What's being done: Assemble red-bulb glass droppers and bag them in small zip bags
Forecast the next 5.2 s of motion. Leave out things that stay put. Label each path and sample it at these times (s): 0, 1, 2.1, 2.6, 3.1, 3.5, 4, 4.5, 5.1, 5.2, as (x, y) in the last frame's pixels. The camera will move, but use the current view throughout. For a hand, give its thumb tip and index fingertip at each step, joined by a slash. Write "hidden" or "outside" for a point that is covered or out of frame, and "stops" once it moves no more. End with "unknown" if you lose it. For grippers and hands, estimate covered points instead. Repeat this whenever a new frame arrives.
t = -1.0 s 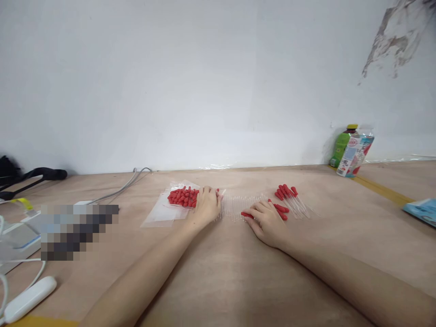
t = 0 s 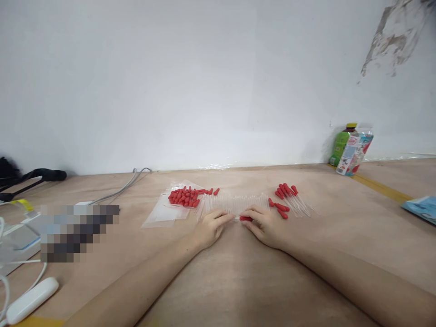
red rubber bulb: (246, 219) (246, 221) (248, 221) (260, 185) (297, 173) (302, 180) (309, 190) (309, 190) hidden hidden
clear glass dropper tube: (234, 218) (235, 220) (235, 221) (246, 202) (299, 190) hidden hidden hidden hidden hidden
left hand: (226, 221)/(236, 217) (229, 223)/(238, 218) (232, 225)/(236, 222) (232, 224)/(233, 209) (230, 222)/(231, 215) (230, 222)/(231, 216) (227, 216)/(224, 209) (228, 199)/(223, 198) (226, 192)/(223, 196) (228, 192)/(225, 195)
right hand: (246, 221)/(239, 219) (244, 223)/(240, 223) (245, 224)/(243, 224) (251, 197)/(250, 186) (295, 178)/(293, 170) (291, 184)/(290, 179) (279, 204)/(289, 209) (278, 205)/(286, 211) stops

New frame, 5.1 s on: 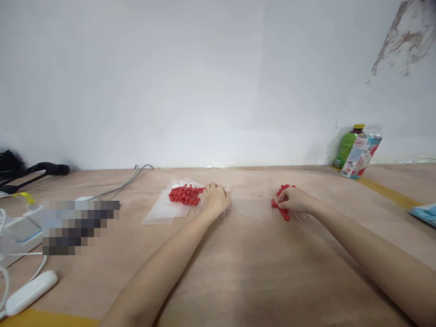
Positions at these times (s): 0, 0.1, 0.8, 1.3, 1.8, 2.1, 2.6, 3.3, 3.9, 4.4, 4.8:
red rubber bulb: (279, 203) (280, 202) (248, 214) (247, 217) (248, 219) (248, 222) (249, 217) (247, 224) (263, 191) (281, 184) (282, 189)
clear glass dropper tube: hidden hidden (231, 214) (233, 216) (235, 218) (235, 221) (235, 218) (235, 224) (243, 201) (291, 205) hidden
left hand: (227, 192)/(224, 195) (229, 191)/(226, 194) (223, 216)/(226, 216) (225, 218)/(230, 217) (224, 220)/(233, 220) (225, 221)/(234, 222) (227, 220)/(232, 220) (231, 225)/(236, 225) (232, 221)/(235, 207) (233, 222)/(234, 212) (233, 223)/(235, 214)
right hand: (280, 206)/(286, 211) (280, 205)/(286, 211) (247, 217)/(243, 217) (245, 220)/(241, 220) (247, 220)/(243, 222) (247, 225)/(242, 226) (247, 219)/(244, 218) (244, 227)/(242, 228) (255, 193)/(254, 186) (279, 187)/(278, 182) (281, 189)/(280, 185)

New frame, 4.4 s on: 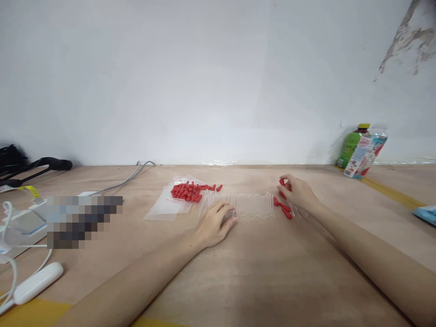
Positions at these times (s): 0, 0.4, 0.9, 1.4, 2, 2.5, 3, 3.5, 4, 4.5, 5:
red rubber bulb: hidden hidden hidden (413, 292) (286, 186) hidden hidden hidden hidden hidden hidden
red rubber bulb: (276, 202) (276, 202) (276, 202) (276, 202) (276, 202) (276, 202) (277, 201) (274, 190) (247, 207) (247, 211) (248, 214)
left hand: (235, 219)/(236, 209) (235, 220)/(237, 211) (235, 220)/(235, 216) (235, 221)/(235, 218) (234, 221)/(235, 219) (234, 216)/(233, 213) (238, 200)/(234, 200) (239, 196)/(233, 200) (226, 209)/(230, 207) (225, 212)/(233, 209) (224, 214)/(236, 213)
right hand: (281, 185)/(281, 180) (283, 188)/(282, 184) (358, 243)/(356, 229) (332, 220)/(344, 222) (287, 195)/(285, 198) (282, 200)/(285, 205) (279, 203)/(291, 217) (272, 192)/(273, 194) (246, 209)/(240, 208) (244, 214)/(239, 210) (246, 217)/(242, 217)

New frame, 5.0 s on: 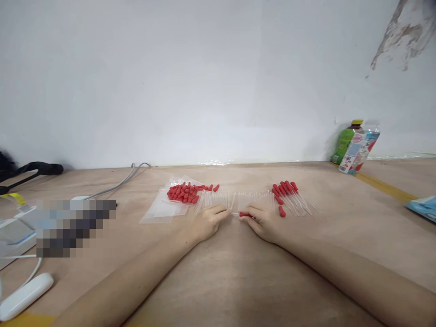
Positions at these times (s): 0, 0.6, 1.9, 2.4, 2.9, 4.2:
red rubber bulb: (245, 214) (247, 213) (286, 172) (268, 189) stops
clear glass dropper tube: (234, 213) (233, 213) (292, 194) hidden hidden hidden
red rubber bulb: (279, 201) (279, 201) (279, 201) (279, 201) (279, 198) (246, 208)
left hand: (222, 215)/(233, 213) (228, 215)/(230, 214) (232, 217)/(234, 211) (232, 216)/(233, 212) (234, 200)/(230, 199) (223, 211)/(232, 206)
right hand: (244, 217)/(239, 217) (245, 215)/(239, 215) (279, 172)/(280, 172) (278, 186)/(281, 188) (280, 199)/(285, 205) (247, 211)/(241, 209)

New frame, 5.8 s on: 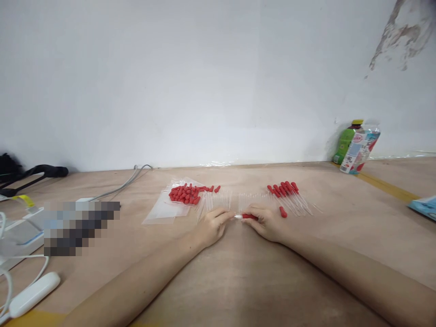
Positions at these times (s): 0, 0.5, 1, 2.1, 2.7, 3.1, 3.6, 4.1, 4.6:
red rubber bulb: (249, 216) (248, 211) (282, 165) hidden hidden hidden hidden hidden hidden
clear glass dropper tube: (236, 216) (235, 213) (285, 186) hidden hidden hidden hidden hidden hidden
red rubber bulb: (283, 212) (283, 212) (283, 212) (283, 209) (252, 204) (248, 212) (249, 213) (250, 216) (250, 218)
clear glass dropper tube: hidden hidden hidden hidden (231, 194) (236, 213) (236, 213) stops
left hand: (227, 219)/(237, 215) (232, 217)/(239, 213) (231, 215)/(232, 204) (234, 197)/(228, 197) (229, 196)/(229, 197) (231, 217)/(234, 213) (228, 216)/(235, 213) (224, 218)/(239, 214) (233, 218)/(238, 216)
right hand: (245, 220)/(240, 220) (244, 216)/(240, 214) (280, 172)/(278, 166) (280, 212)/(290, 212) (249, 207)/(247, 206) (248, 214)/(242, 212) (249, 216)/(241, 215) (248, 218)/(246, 219) (246, 219)/(245, 219)

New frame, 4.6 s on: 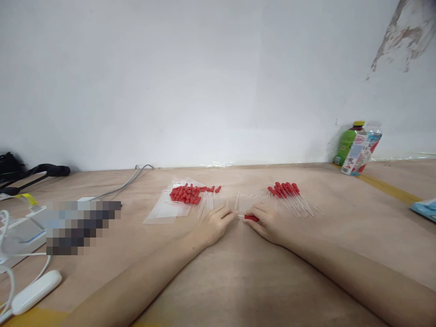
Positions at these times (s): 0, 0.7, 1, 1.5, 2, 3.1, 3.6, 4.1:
red rubber bulb: (251, 218) (251, 216) (251, 217) (251, 215) (290, 164) (271, 188) stops
clear glass dropper tube: (238, 216) (238, 217) (237, 218) (238, 216) (288, 183) hidden hidden hidden
left hand: (233, 218)/(239, 216) (234, 217)/(235, 220) (236, 218)/(237, 220) (236, 217)/(237, 220) (254, 209)/(256, 205) (258, 211)/(255, 201) (219, 186)/(218, 186) (220, 187)/(214, 184)
right hand: (247, 219)/(246, 220) (249, 220)/(246, 220) (248, 221)/(245, 220) (247, 219)/(242, 218) (285, 159)/(286, 162) (268, 188)/(273, 188) (252, 198)/(255, 203) (252, 199)/(258, 207)

